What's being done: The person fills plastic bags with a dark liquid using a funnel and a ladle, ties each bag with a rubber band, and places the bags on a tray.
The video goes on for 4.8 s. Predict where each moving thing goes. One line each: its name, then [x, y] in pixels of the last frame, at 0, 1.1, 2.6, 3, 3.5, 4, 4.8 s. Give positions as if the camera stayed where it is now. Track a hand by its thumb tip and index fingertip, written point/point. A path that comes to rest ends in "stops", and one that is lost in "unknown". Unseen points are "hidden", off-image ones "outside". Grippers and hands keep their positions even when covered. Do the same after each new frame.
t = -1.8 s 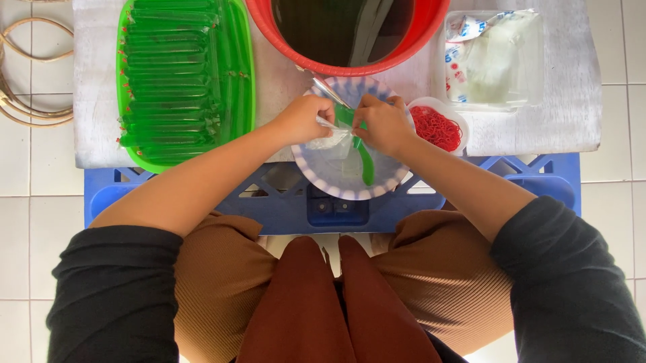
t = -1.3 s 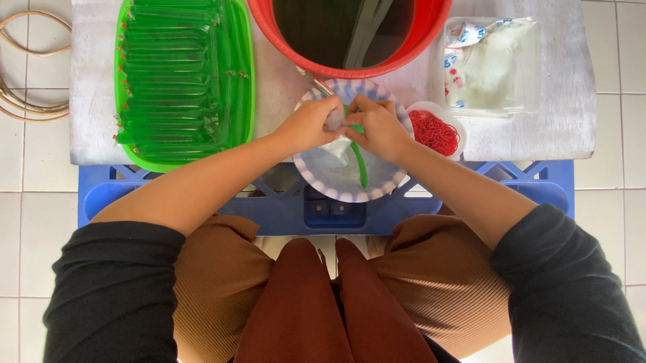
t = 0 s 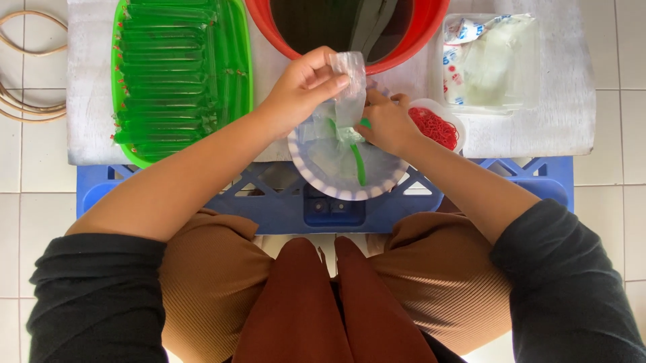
green plastic funnel: [365, 123] [372, 59] [316, 52] [303, 58] [313, 55] [312, 46] [318, 46]
green plastic ladle: [355, 151] [355, 151] [349, 135] [387, 112] [368, 16] [363, 2] outside
narrow clear plastic bag: [349, 93] [344, 107] [317, 110] [312, 112] [316, 117] [316, 102] [318, 105]
left hand: [347, 80]/[344, 77] [348, 113]/[338, 106] [321, 90]/[315, 75] [311, 95]/[308, 82] [323, 88]/[320, 71] [322, 81]/[319, 65] [324, 80]/[319, 67]
right hand: [359, 128]/[354, 119] [398, 72]/[390, 68] [357, 167]/[354, 159] [422, 105]/[407, 93] [401, 16]/[397, 20] [395, 14]/[389, 11] outside

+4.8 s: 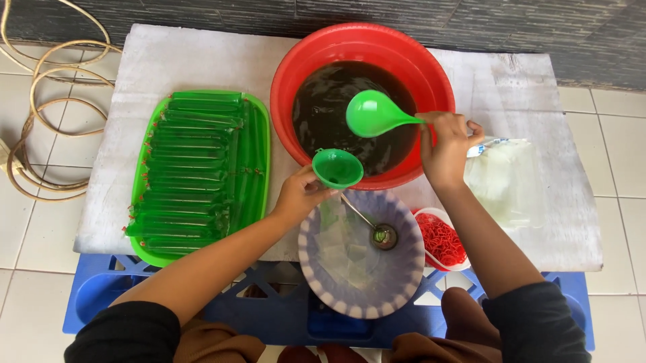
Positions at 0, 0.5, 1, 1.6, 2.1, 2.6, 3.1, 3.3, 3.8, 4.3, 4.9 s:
green plastic funnel: [337, 168] [335, 169] [333, 171] [336, 178] [324, 184] [321, 182] [350, 183] [362, 180] [341, 189] [321, 183] [339, 179]
green plastic ladle: [389, 116] [370, 153] [380, 124] [373, 142] [377, 149] [365, 127] [389, 164] [414, 146] [388, 154] [365, 135] [374, 150]
narrow clear plastic bag: [332, 214] [330, 218] [329, 219] [329, 222] [325, 228] [324, 228] [334, 226] [340, 227] [335, 228] [319, 226] [323, 225]
left hand: [340, 192]/[335, 179] [341, 193]/[336, 176] [339, 196]/[333, 176] [339, 203]/[335, 182] [328, 208]/[325, 195] [323, 205]/[322, 195] [348, 204]/[344, 191] [357, 206]/[353, 195] [341, 212]/[336, 202] [323, 208]/[320, 200] [337, 202]/[335, 188]
right hand: [425, 125]/[419, 119] [395, 155]/[390, 151] [409, 137]/[404, 132] [419, 138]/[409, 141] [399, 153]/[396, 146] [395, 135]/[391, 130] [434, 164]/[426, 162] [456, 155]/[449, 151] [412, 147]/[409, 150] [393, 142]/[392, 138] [420, 154]/[409, 149]

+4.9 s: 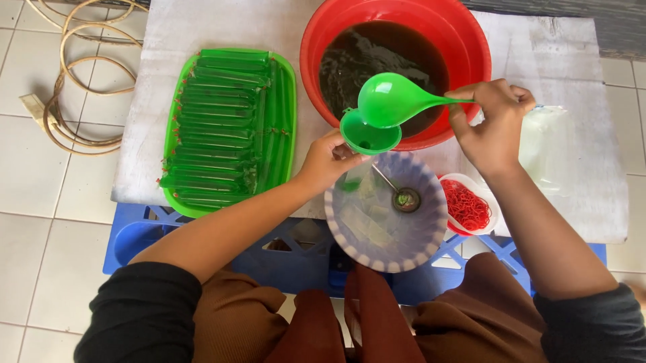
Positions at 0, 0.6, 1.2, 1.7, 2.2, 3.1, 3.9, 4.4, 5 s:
green plastic funnel: [369, 134] [359, 143] [336, 137] [347, 133] [358, 142] [341, 141] [356, 136] [311, 148] [272, 126]
green plastic ladle: [412, 100] [409, 93] [391, 99] [406, 77] [396, 103] [383, 107] [397, 90] [343, 89] [378, 94]
narrow clear plastic bag: [351, 179] [348, 185] [339, 180] [341, 180] [344, 183] [342, 181] [339, 180] [298, 199] [265, 179]
left hand: [367, 157]/[366, 144] [360, 171]/[355, 154] [341, 161]/[335, 152] [351, 158]/[344, 141] [357, 165]/[354, 145] [345, 155]/[340, 146] [359, 163]/[351, 153] [314, 174]/[312, 151] [282, 154]/[277, 136]
right hand: [458, 106]/[447, 101] [444, 95]/[434, 92] [417, 107]/[415, 103] [444, 83]/[435, 80] [446, 99]/[434, 104] [410, 111]/[407, 109] [450, 84]/[444, 75] [395, 82]/[391, 86] [410, 96]/[399, 92]

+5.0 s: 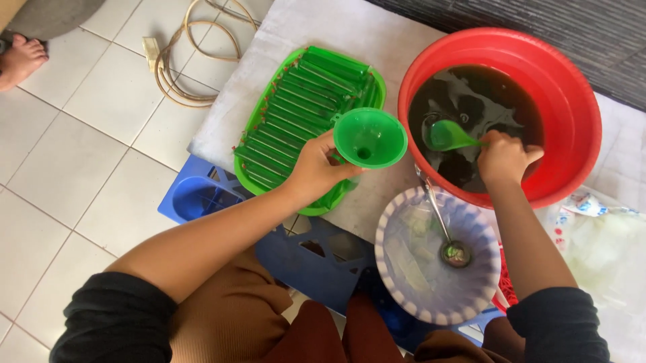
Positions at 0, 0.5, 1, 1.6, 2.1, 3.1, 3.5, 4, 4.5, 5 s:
green plastic funnel: [369, 138] [368, 134] [387, 137] [407, 163] [390, 147] [407, 149] [459, 183] [474, 211] [464, 199] [453, 194]
green plastic ladle: [458, 138] [460, 129] [511, 98] [449, 143] [477, 96] [496, 125] [558, 132] [541, 197] [537, 169] [479, 170]
narrow clear plastic bag: [343, 184] [345, 181] [364, 187] [379, 197] [364, 183] [379, 191] [417, 224] [441, 233] [432, 224] [430, 222]
left hand: [368, 167]/[370, 149] [368, 164]/[368, 142] [387, 167]/[384, 148] [401, 181]/[403, 167] [384, 170]/[388, 157] [404, 176]/[401, 164] [450, 215]/[446, 197] [460, 228]/[459, 215] [449, 221]/[455, 204] [452, 214]/[443, 201]
right hand: [492, 151]/[481, 144] [486, 143]/[484, 140] [550, 120]/[551, 113] [514, 152]/[499, 154] [518, 118]/[512, 107] [527, 145]/[529, 139] [604, 162]/[602, 153] [599, 223]/[595, 213] [595, 193]/[581, 189] [513, 182]/[509, 179]

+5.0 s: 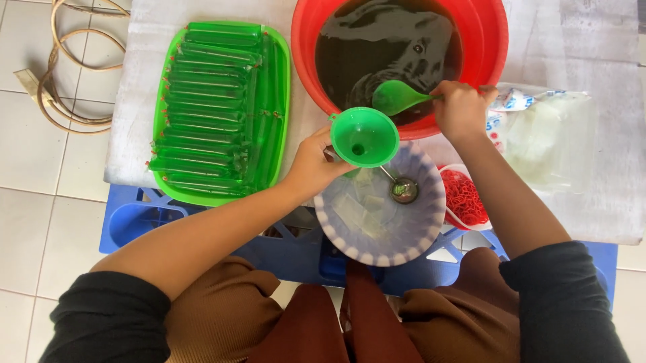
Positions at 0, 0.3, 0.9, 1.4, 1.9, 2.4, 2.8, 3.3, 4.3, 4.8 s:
green plastic funnel: [364, 137] [363, 137] [360, 139] [361, 133] [365, 135] [361, 137] [363, 131] [358, 120] [359, 132] [365, 139]
green plastic ladle: [408, 98] [419, 83] [405, 137] [420, 97] [402, 76] [411, 101] [425, 76] [407, 91] [438, 143] [378, 203]
left hand: [369, 158]/[359, 147] [366, 156]/[356, 147] [361, 156]/[354, 144] [362, 159]/[356, 148] [370, 157]/[362, 149] [366, 160]/[360, 146] [366, 159]/[361, 141] [364, 145]/[357, 137] [361, 157]/[356, 144] [363, 158]/[359, 146]
right hand: [442, 100]/[438, 97] [455, 92]/[453, 88] [467, 130]/[448, 138] [457, 95]/[449, 99] [434, 88]/[431, 83] [463, 104]/[457, 100] [471, 91]/[459, 74] [442, 92]/[437, 90] [490, 146]/[475, 140] [399, 195]/[405, 151]

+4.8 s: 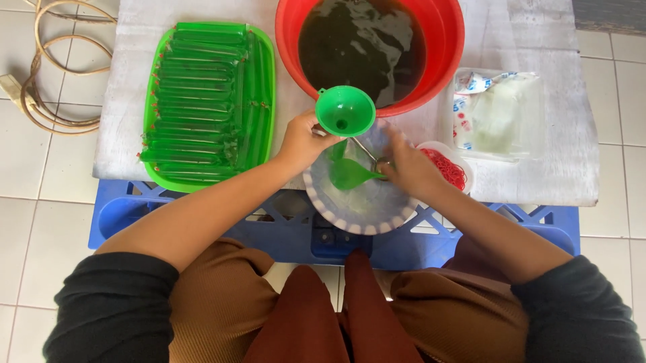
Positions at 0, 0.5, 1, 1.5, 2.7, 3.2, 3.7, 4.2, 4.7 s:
green plastic funnel: [345, 111] [354, 113] [365, 176] [362, 200] stops
narrow clear plastic bag: [337, 149] [339, 151] [338, 143] [342, 154] [346, 169] [346, 165] [354, 162] [355, 142] [363, 144]
left hand: [345, 133]/[341, 122] [352, 135]/[348, 125] [340, 125]/[338, 120] [351, 140]/[352, 139] [351, 156]/[353, 148] [358, 142]/[355, 142] [367, 129]/[363, 127] [364, 82]/[362, 78] [364, 85]/[361, 83]
right hand: [379, 167]/[382, 127] [374, 134]/[370, 125] [383, 182]/[377, 176] [358, 145]/[356, 137] [360, 145]/[362, 139] [355, 140]/[364, 128] [357, 158]/[346, 147] [335, 128]/[340, 121] [342, 120]/[355, 120]

